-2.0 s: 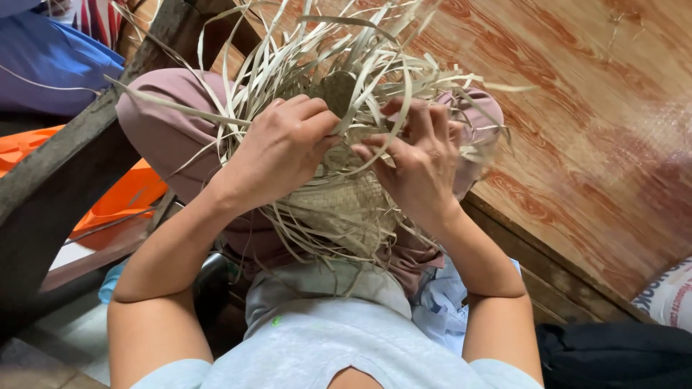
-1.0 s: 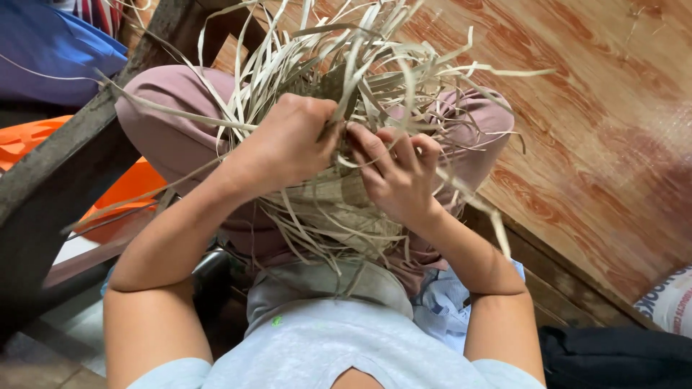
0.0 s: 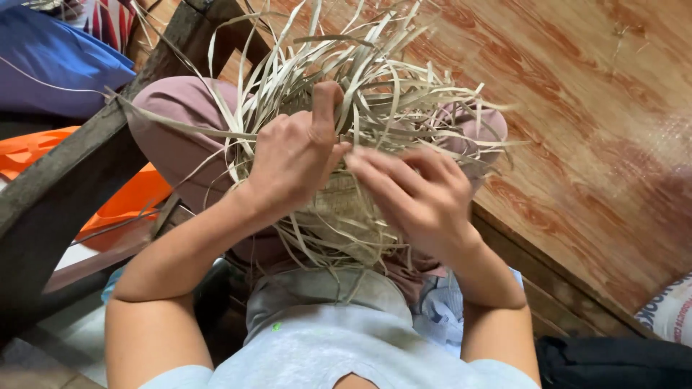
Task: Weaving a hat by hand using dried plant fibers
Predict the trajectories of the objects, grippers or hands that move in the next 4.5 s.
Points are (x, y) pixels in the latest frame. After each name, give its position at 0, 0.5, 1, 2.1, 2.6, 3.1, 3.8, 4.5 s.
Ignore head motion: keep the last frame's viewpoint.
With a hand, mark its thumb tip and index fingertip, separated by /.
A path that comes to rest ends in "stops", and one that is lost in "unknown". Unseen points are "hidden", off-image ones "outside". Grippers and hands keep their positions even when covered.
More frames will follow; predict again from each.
partly woven straw hat with loose fibers: (341, 160) (345, 160) (351, 161) (311, 164) (300, 158) (306, 160) (315, 158) (313, 157)
left hand: (339, 137)/(330, 94) (344, 143)/(346, 130) (360, 134)/(357, 139) (290, 172)/(283, 180) (287, 170)/(279, 179) (298, 170)/(294, 168) (304, 168)/(297, 183) (301, 166)/(296, 184)
right hand: (361, 180)/(357, 165) (371, 134)/(372, 138) (373, 164)/(379, 161) (293, 164)/(300, 154) (312, 172)/(338, 162) (315, 184)/(316, 177) (323, 165)/(325, 166) (322, 164)/(322, 164)

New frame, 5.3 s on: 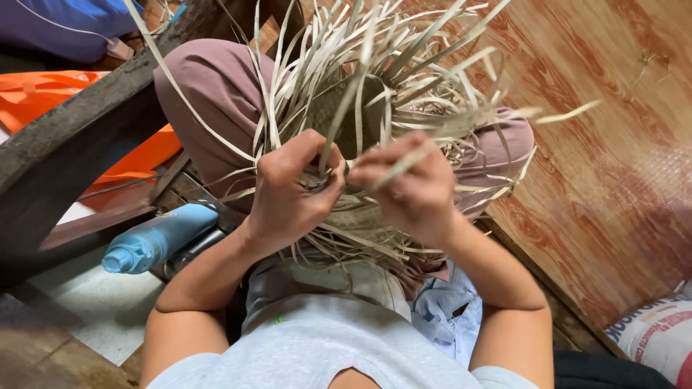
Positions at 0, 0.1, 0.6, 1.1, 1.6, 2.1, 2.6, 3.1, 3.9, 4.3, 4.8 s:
partly woven straw hat with loose fibers: (355, 157) (354, 155) (356, 157) (359, 156) (356, 156) (357, 155) (371, 158) (376, 159) (371, 157) (374, 160) (366, 161)
left hand: (341, 164)/(338, 166) (339, 159)/(335, 159) (346, 153)/(337, 146) (345, 154)/(342, 136) (353, 155)/(350, 146) (358, 161)/(364, 157) (361, 144)/(360, 129) (369, 145)/(368, 118) (377, 146)/(377, 133) (373, 154)/(391, 142) (377, 144)/(387, 112)
right hand: (362, 171)/(354, 173) (357, 180)/(352, 185) (361, 185)/(354, 179) (368, 175)/(367, 165) (372, 175)/(364, 169) (391, 150)/(381, 144) (383, 130)/(420, 74) (385, 172)/(390, 183) (388, 180)/(390, 178) (403, 169)/(437, 150) (676, 146)/(691, 50)

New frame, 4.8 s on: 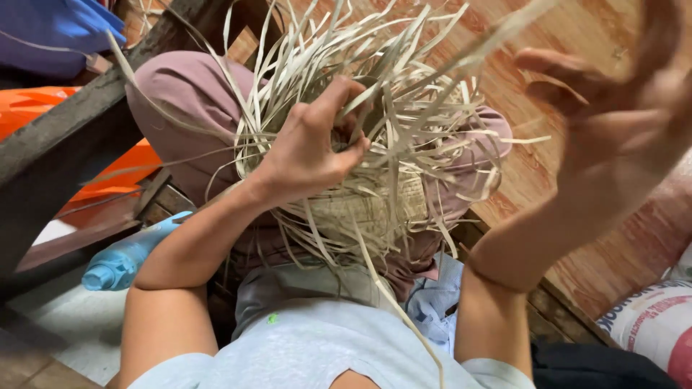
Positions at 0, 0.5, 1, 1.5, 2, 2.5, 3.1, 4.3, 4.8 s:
partly woven straw hat with loose fibers: (351, 157) (346, 156) (352, 159) (352, 160) (335, 165) (342, 160) (384, 156) stops
left hand: (362, 139)/(368, 106) (375, 146)/(380, 146) (374, 151)/(366, 158) (372, 135)/(362, 147) (285, 35)/(262, 29) (342, 146)/(320, 152) (439, 129)/(431, 133) (393, 151)/(377, 153) (392, 150)/(371, 152)
right hand: (648, 122)/(656, 28) (473, 270)/(502, 233) (363, 166)/(383, 146) (346, 198)/(340, 199) (316, 212)/(316, 210) (323, 217)/(319, 216) (461, 169)/(466, 160) (395, 194)/(388, 188) (402, 200)/(429, 180)

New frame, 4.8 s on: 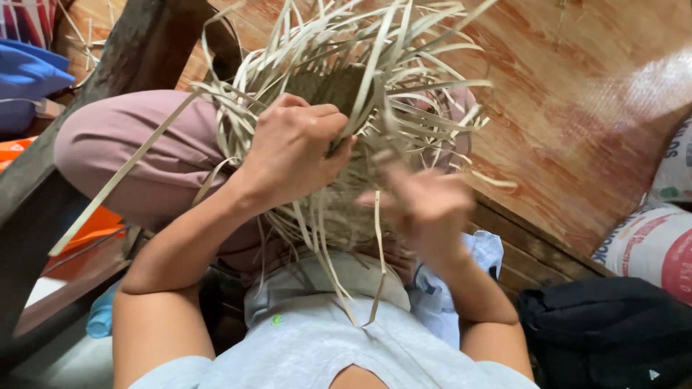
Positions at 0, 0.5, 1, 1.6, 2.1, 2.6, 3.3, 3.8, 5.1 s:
partly woven straw hat with loose fibers: (335, 151) (337, 148) (327, 146) (340, 146) (351, 141) (336, 148) (341, 150) stops
left hand: (348, 141)/(327, 148) (349, 138)/(328, 144) (340, 128)/(337, 96) (365, 129)/(362, 122) (329, 137)/(319, 144) (325, 149)/(327, 144) (333, 141)/(323, 161) (331, 138)/(320, 161) (327, 137)/(332, 131)
right hand: (369, 188)/(389, 162) (363, 204)/(379, 185) (348, 138)/(345, 128) (364, 172)/(369, 158) (494, 191)/(495, 171) (553, 258)/(558, 215) (342, 166)/(349, 166) (338, 169)/(347, 171) (346, 156)/(345, 150)

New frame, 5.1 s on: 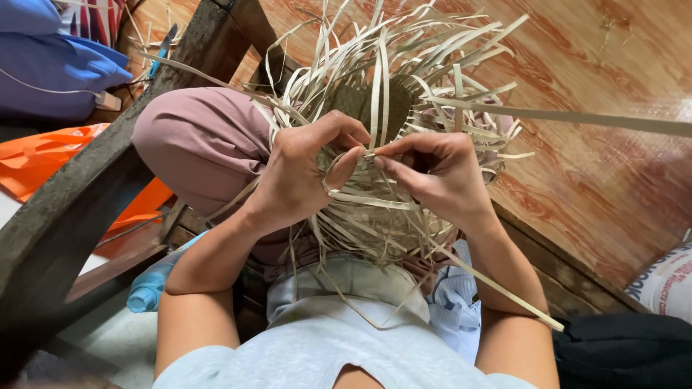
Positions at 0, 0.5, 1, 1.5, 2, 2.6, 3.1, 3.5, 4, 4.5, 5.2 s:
partly woven straw hat with loose fibers: (373, 164) (372, 164) (368, 166) (360, 165) (356, 166) (355, 166) (353, 170) (355, 168) (355, 167) (358, 161) (366, 161)
left hand: (363, 147)/(369, 141) (359, 146)/(369, 147) (352, 152)/(362, 148) (345, 149)/(352, 143) (329, 142)/(338, 115) (325, 142)/(338, 102) (334, 145)/(342, 105) (333, 142)/(343, 106) (333, 141)/(341, 95) (336, 151)/(341, 107) (348, 149)/(361, 136)
right hand: (378, 166)/(378, 160) (376, 171)/(369, 159) (373, 155)/(374, 157) (376, 158)/(376, 162) (368, 144)/(354, 148) (357, 156)/(357, 157) (346, 159)/(348, 158) (349, 156)/(351, 154) (356, 149)/(355, 149) (358, 146)/(362, 149) (362, 142)/(367, 145)

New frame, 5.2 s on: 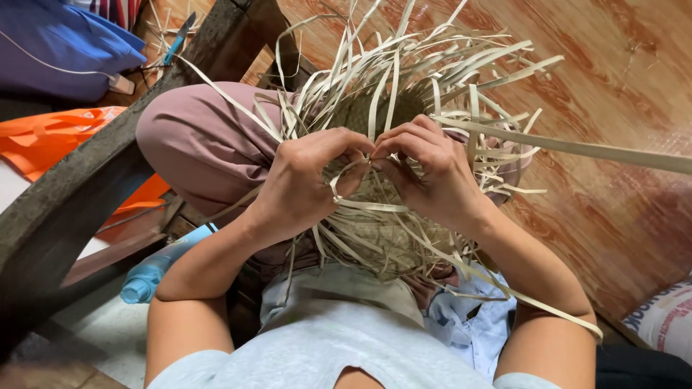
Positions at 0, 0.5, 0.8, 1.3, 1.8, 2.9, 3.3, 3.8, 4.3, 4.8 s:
partly woven straw hat with loose fibers: (378, 176) (374, 175) (370, 175) (366, 177) (364, 179) (368, 179) (371, 176) (363, 178) (369, 172) (377, 176)
left hand: (361, 163)/(375, 151) (349, 164)/(357, 163) (353, 176)/(352, 172) (347, 183)/(345, 166) (340, 165)/(338, 146) (348, 160)/(335, 148) (353, 168)/(352, 164) (369, 159)/(361, 147) (370, 161)/(373, 154) (369, 164)/(378, 148)
right hand: (376, 156)/(380, 160) (373, 162)/(374, 165) (369, 162)/(369, 165) (373, 159)/(403, 115) (360, 208)/(359, 206) (368, 181)/(366, 181) (383, 157)/(374, 157) (356, 170)/(371, 145) unknown

